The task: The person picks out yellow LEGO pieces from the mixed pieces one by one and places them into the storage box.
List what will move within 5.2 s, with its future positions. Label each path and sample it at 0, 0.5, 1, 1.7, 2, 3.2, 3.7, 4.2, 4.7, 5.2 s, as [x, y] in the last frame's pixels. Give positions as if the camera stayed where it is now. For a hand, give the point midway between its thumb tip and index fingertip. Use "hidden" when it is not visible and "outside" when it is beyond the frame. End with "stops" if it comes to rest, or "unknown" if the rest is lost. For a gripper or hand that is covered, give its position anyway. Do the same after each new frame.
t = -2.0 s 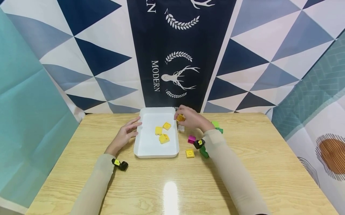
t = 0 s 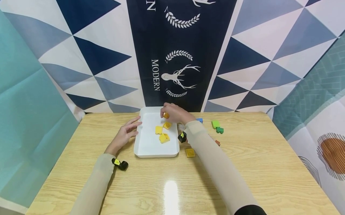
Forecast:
yellow square LEGO piece: [167, 115] [165, 118] [164, 120] [164, 122] [164, 122] hidden hidden hidden [166, 123] [166, 123]
right hand: [169, 120] [169, 123] [167, 125] [168, 127] [167, 127] [165, 128] [164, 124] [164, 126] [163, 129] [163, 135]

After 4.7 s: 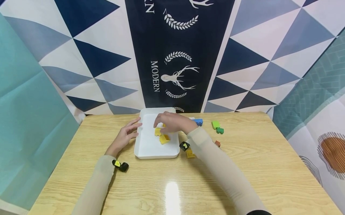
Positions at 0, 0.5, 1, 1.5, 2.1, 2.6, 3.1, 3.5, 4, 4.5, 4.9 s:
right hand: [163, 130] [163, 136] [166, 141] [172, 145] [179, 145] [187, 144] [194, 143] [195, 150] [194, 156] stops

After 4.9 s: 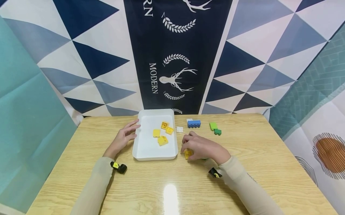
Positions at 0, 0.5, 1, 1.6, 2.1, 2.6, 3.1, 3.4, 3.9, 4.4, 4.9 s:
yellow square LEGO piece: [189, 153] [188, 153] [188, 153] [188, 154] [188, 153] [188, 148] [191, 139] [191, 139] [190, 139] [187, 134] [185, 133]
right hand: [191, 158] [192, 156] [192, 156] [192, 157] [192, 157] [191, 153] [192, 143] [192, 142] [191, 143] [189, 138] [187, 136]

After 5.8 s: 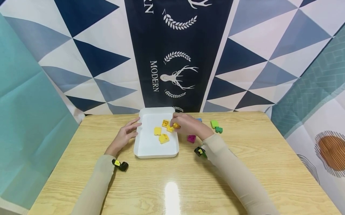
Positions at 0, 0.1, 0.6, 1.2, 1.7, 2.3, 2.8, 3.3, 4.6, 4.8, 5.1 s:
yellow square LEGO piece: [176, 126] [175, 126] [168, 125] [167, 124] [164, 127] [164, 130] [165, 131] hidden hidden hidden [169, 132]
right hand: [178, 129] [176, 129] [170, 129] [170, 130] [169, 132] [172, 134] [171, 135] [171, 134] [166, 132] [166, 132] [169, 131]

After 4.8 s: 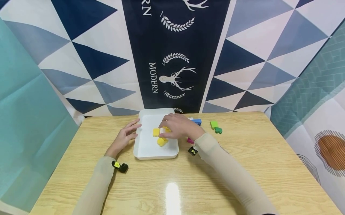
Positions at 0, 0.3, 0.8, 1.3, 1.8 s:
right hand: [165, 133] [168, 132] [183, 129] [199, 126] [201, 126]

